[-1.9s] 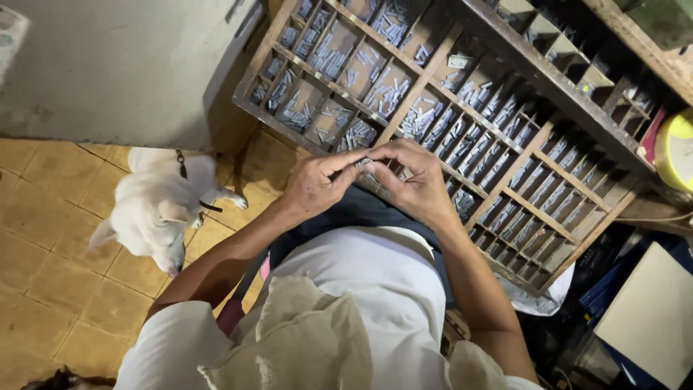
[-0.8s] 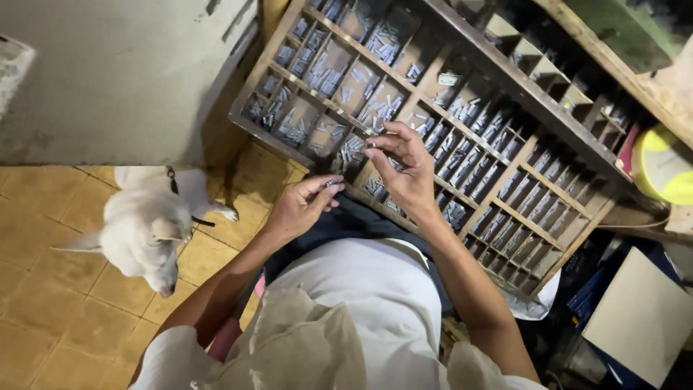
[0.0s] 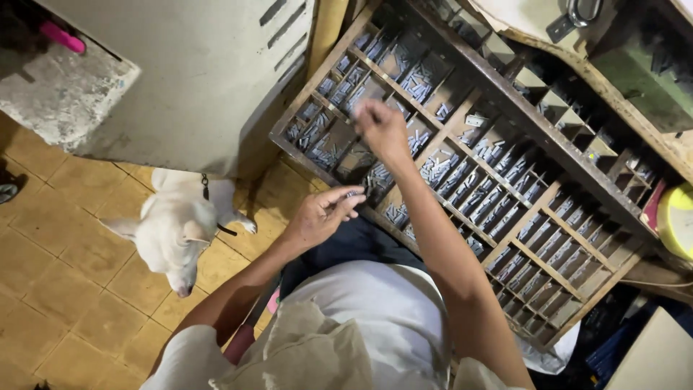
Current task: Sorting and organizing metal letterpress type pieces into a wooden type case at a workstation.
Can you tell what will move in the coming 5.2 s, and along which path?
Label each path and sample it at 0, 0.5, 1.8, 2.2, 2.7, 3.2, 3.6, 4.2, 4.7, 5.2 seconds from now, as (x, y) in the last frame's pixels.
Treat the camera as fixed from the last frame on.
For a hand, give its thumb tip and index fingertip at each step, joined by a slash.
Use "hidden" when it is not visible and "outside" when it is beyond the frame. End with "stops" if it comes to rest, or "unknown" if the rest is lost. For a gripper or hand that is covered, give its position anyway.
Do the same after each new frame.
small stack of metal type: (352, 195) (369, 193) (355, 207) (358, 210) (368, 220) (416, 229) (408, 232) (388, 229) (392, 230) (398, 231)
single metal type piece: hidden hidden hidden (451, 213) (471, 229) hidden hidden hidden hidden hidden
left hand: (353, 198)/(360, 187) (370, 192)/(379, 179) (356, 210)/(366, 198) (362, 214)/(369, 203) (375, 228)/(381, 217) (409, 232)/(424, 225) (403, 232)/(417, 220) (388, 233)/(400, 221) (390, 235)/(403, 222) (392, 236)/(408, 222)
right hand: (358, 109)/(356, 107) (385, 197)/(385, 185) (344, 160)/(343, 147) (445, 218)/(461, 202) (467, 232)/(482, 225) (475, 201)/(481, 190) (409, 239)/(411, 227) (466, 219)/(467, 216) (481, 226)/(506, 218) (418, 209)/(418, 202)

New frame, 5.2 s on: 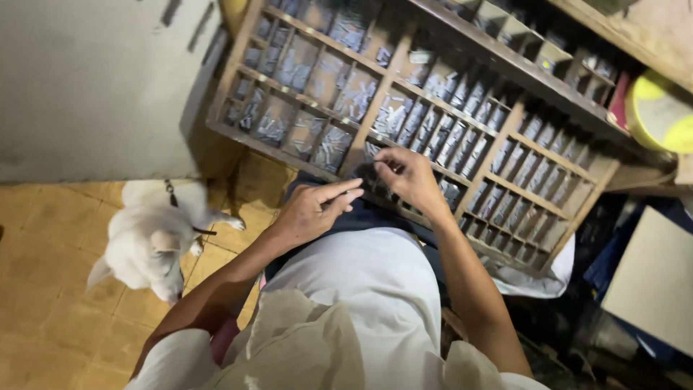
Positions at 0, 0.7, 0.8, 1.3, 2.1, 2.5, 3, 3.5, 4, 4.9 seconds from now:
small stack of metal type: (353, 191) (341, 191) (339, 183) hidden hidden hidden hidden hidden hidden hidden
row of metal type pieces: hidden hidden hidden hidden outside outside outside outside outside (377, 166)
left hand: (348, 197)/(361, 179) (344, 197)/(349, 186) (340, 198)/(342, 190) (277, 169)/(270, 150) (264, 149)/(244, 113) (263, 154)/(245, 117) (265, 159)/(243, 122) (309, 161)/(301, 108) (311, 171)/(308, 125) (373, 167)/(382, 154)
right hand: (376, 165)/(375, 158) (339, 194)/(337, 185) (341, 180)/(339, 174) (281, 128)/(279, 111) outside outside outside outside outside (373, 179)/(383, 156)

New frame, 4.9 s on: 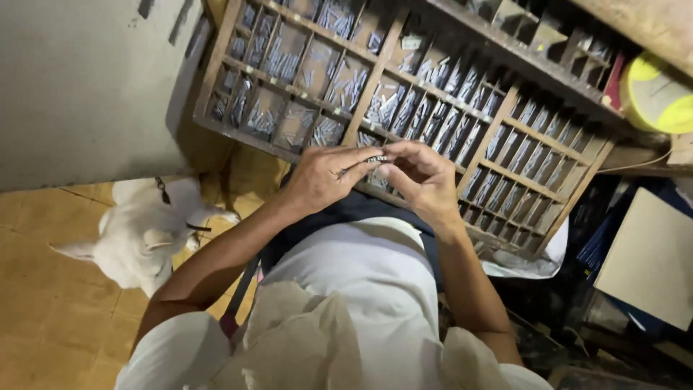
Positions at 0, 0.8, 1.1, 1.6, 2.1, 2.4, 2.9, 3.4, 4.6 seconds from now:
row of metal type pieces: (378, 159) (361, 159) (325, 160) (311, 154) (293, 146) (272, 140) (305, 147) (317, 155) (343, 169)
single metal type piece: hidden hidden hidden (337, 120) (309, 103) hidden hidden hidden hidden
left hand: (374, 161)/(383, 147) (358, 162)/(367, 146) (327, 165)/(332, 152) (315, 161)/(319, 147) (298, 152)/(300, 138) (282, 147)/(280, 131) (300, 146)/(308, 133) (315, 159)/(321, 144) (342, 176)/(350, 161)
right hand: (374, 172)/(383, 149) (369, 165)/(373, 157) (327, 104)/(331, 96) (338, 123)/(348, 93) (302, 105)/(303, 101) (271, 48)/(275, 39) (314, 152)/(311, 135) (320, 160)/(319, 148) (412, 121)/(412, 109)

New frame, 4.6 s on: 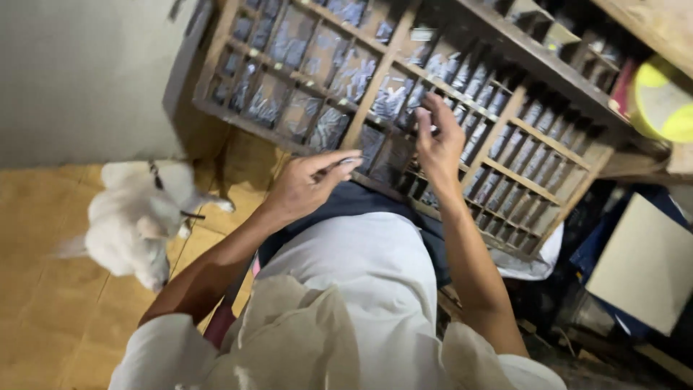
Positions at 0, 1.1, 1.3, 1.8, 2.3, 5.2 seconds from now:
row of metal type pieces: (350, 160) (316, 160) (309, 163) (311, 157) (309, 156) (520, 109)
left hand: (349, 167)/(357, 153) (318, 166)/(326, 150) (310, 169)/(317, 152) (312, 160)/(317, 144) (307, 164)/(309, 145) unknown
right hand: (419, 114)/(420, 101) (339, 112)/(341, 107) (330, 74)/(330, 66) (324, 155)/(320, 140) (310, 153)/(307, 144) (531, 111)/(535, 106)

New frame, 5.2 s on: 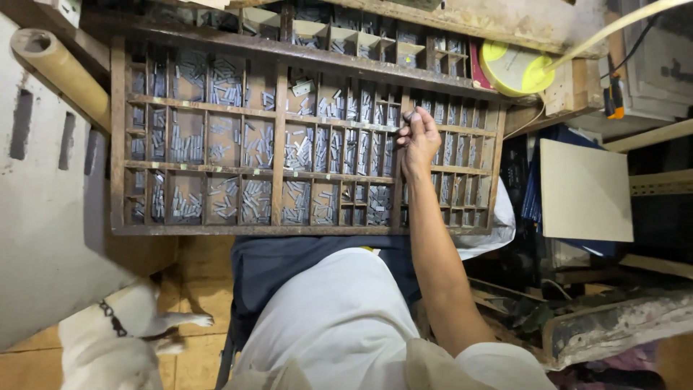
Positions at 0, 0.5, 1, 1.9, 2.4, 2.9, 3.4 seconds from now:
row of metal type pieces: (408, 116) (403, 116) (385, 110) hidden hidden (507, 232) (501, 226)
right hand: (417, 115)/(419, 109) (411, 117)/(412, 108) (382, 111)/(384, 106) (501, 176)/(498, 174) (529, 214)/(528, 217) (520, 232)/(517, 233) (509, 218)/(513, 226)

